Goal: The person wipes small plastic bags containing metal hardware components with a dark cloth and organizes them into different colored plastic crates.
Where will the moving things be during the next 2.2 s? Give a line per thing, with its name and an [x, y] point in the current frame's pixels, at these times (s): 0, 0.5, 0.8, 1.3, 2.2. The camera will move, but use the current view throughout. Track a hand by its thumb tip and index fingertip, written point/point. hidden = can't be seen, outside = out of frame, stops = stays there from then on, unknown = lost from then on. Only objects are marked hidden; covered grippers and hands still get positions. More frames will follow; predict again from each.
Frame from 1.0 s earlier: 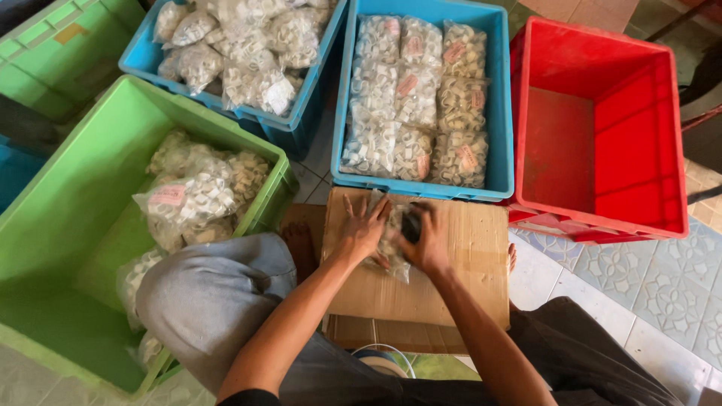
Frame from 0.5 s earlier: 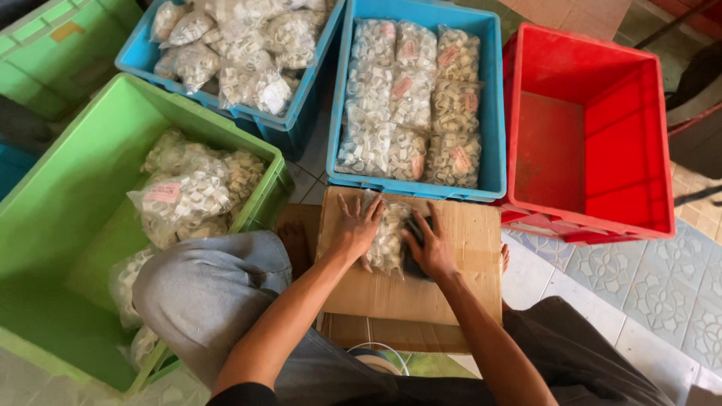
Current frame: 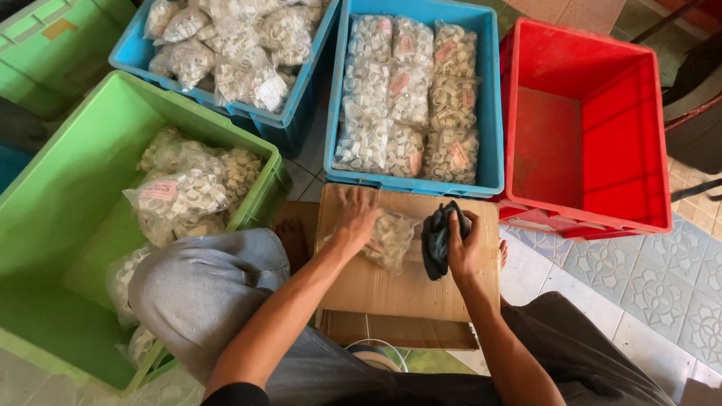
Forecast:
clear plastic bag of metal parts: [386, 239] [379, 243] [388, 231] [388, 234] [381, 224]
dark cloth: [438, 239] [398, 235] [384, 254] [373, 277] [432, 220]
left hand: [380, 257]/[374, 193] [390, 235]/[395, 204] [363, 242]/[391, 214] [370, 223]/[389, 216] [369, 234]/[358, 211]
right hand: [456, 215]/[461, 213] [396, 243]/[400, 221] [388, 277]/[370, 258] [383, 290]/[361, 272] [433, 214]/[454, 189]

